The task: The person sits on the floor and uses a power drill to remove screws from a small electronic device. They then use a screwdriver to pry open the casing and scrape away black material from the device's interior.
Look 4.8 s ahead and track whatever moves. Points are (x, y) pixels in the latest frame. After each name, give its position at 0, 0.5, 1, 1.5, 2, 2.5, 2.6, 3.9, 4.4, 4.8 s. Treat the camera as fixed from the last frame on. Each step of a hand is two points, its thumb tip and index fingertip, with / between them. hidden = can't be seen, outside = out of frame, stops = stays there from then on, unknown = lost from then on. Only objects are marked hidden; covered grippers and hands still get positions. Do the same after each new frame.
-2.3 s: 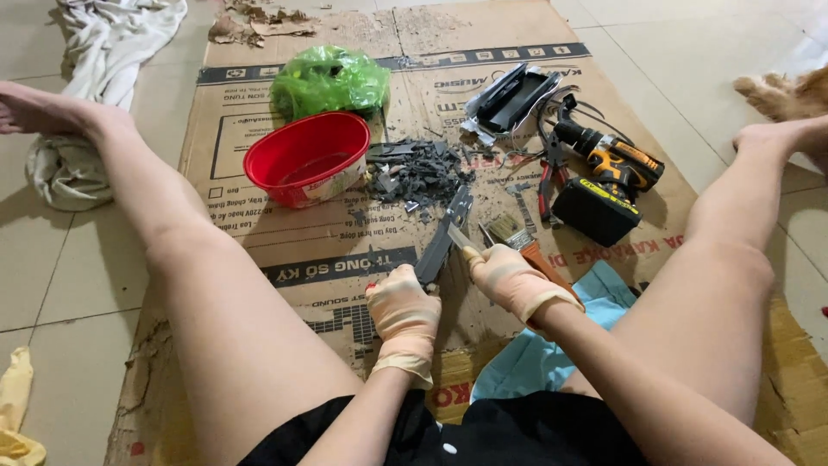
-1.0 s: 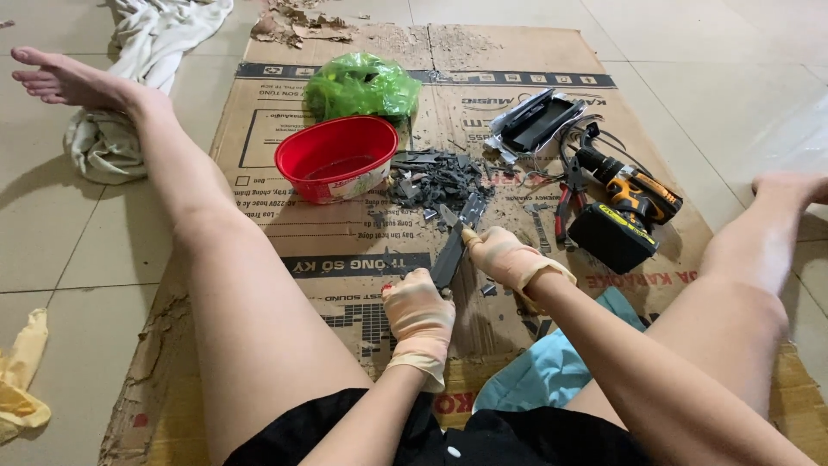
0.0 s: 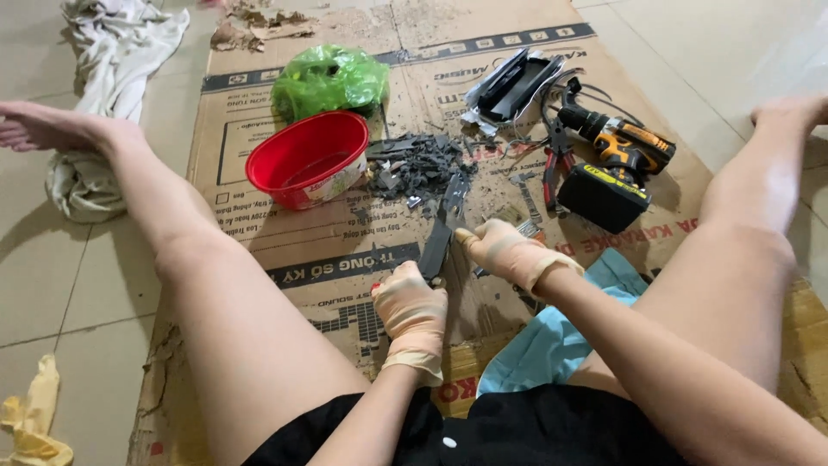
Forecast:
yellow-handled knife: (468, 241) (479, 250) (481, 247) (481, 252) (506, 234) (499, 233) (499, 234) (480, 225) stops
left hand: (438, 289)/(413, 271) (438, 287)/(413, 272) (462, 277)/(420, 268) (452, 211)/(427, 213) (436, 221)/(428, 215) (441, 228)/(429, 226) (441, 229)/(427, 226) (443, 287)/(420, 266) stops
right hand: (460, 237)/(471, 250) (478, 248)/(488, 267) (473, 242)/(493, 279) (475, 257)/(476, 258) (503, 236)/(505, 247) (492, 232)/(492, 231) (490, 233)/(491, 230) (473, 220)/(478, 235) (474, 226)/(476, 249) (476, 223)/(481, 239)

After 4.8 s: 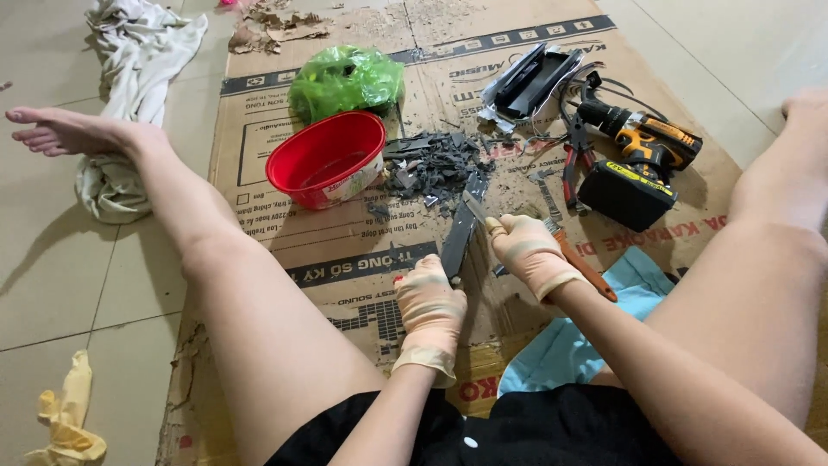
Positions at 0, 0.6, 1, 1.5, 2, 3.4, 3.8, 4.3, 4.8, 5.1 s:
yellow-handled knife: (494, 228) (491, 253) (494, 246) (487, 245) (485, 250) (481, 251) (476, 248) (467, 268) (467, 277) (467, 281)
right hand: (488, 223)/(494, 239) (482, 250)/(488, 259) (488, 245)/(491, 259) (483, 242)/(485, 260) (479, 243)/(483, 259) (473, 246)/(481, 263) (467, 246)/(477, 254) (458, 262)/(467, 280) (459, 270)/(468, 292) (461, 274)/(468, 294)

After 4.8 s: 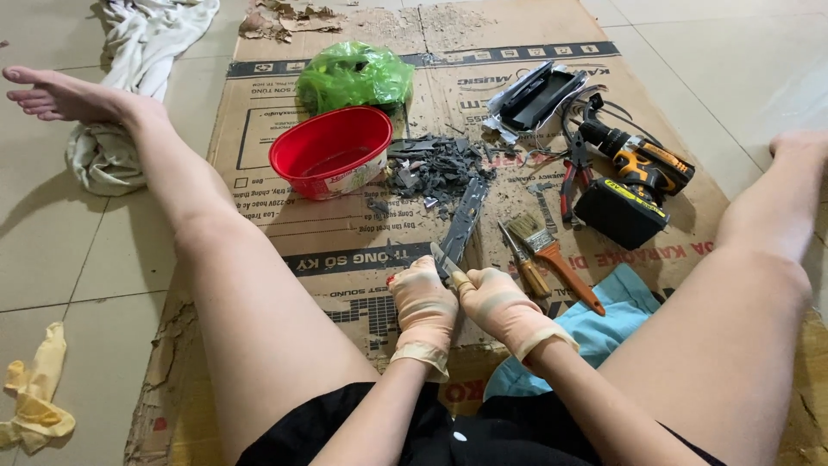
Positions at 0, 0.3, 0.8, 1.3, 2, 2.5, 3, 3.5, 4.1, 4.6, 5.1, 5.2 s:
yellow-handled knife: (462, 281) (462, 285) (464, 288) (464, 293) (467, 300) (469, 301) (470, 302) (496, 272) (463, 286) (482, 266) (470, 284) (471, 288)
left hand: (452, 279)/(430, 269) (450, 288)/(426, 263) (456, 300)/(426, 285) stops
right hand: (455, 274)/(461, 296) (456, 277)/(461, 298) (457, 283)/(465, 292) (457, 288)/(466, 294) (459, 295)/(467, 313) (462, 298)/(470, 314) (462, 294)/(469, 317) (486, 271)/(484, 292) (465, 283)/(468, 301) (481, 266)/(487, 280) (465, 280)/(470, 297) (467, 283)/(475, 300)

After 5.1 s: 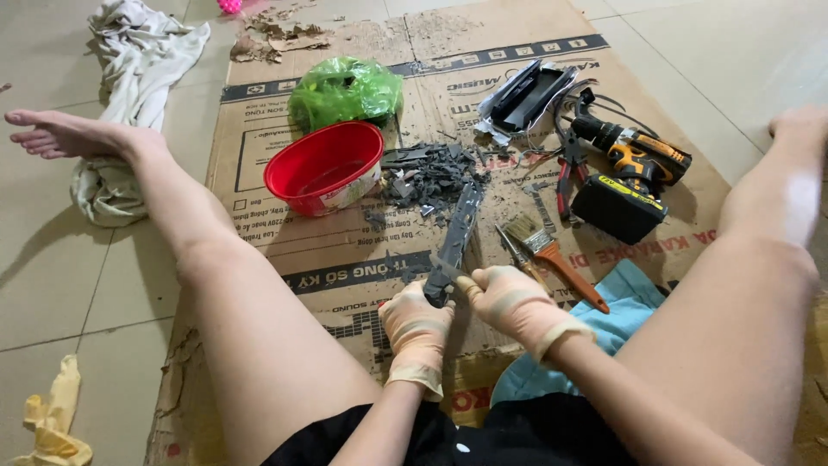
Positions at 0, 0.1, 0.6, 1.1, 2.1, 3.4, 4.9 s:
yellow-handled knife: (467, 286) (469, 289) (473, 296) (480, 300) (488, 273) (484, 280) (469, 300)
right hand: (462, 282)/(469, 298) (463, 285)/(474, 301) (465, 292)/(480, 314) (477, 300)/(483, 317) (486, 274)/(496, 289) (482, 283)/(497, 295) (457, 292)/(473, 302)

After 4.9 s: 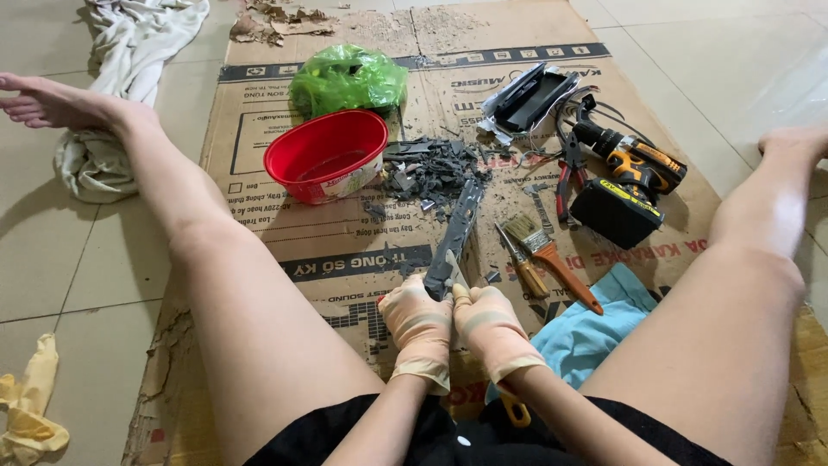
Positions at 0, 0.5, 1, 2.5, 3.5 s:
yellow-handled knife: (463, 298) (462, 299) (457, 295) (502, 236) (498, 246)
left hand: (451, 294)/(424, 282) (455, 295)/(424, 280) (456, 297)/(429, 277) (392, 244)/(374, 223) (460, 293)/(431, 274)
right hand: (453, 290)/(467, 300) (458, 288)/(468, 303) (454, 286)/(450, 304) (488, 217)/(500, 217) (519, 274)/(528, 281)

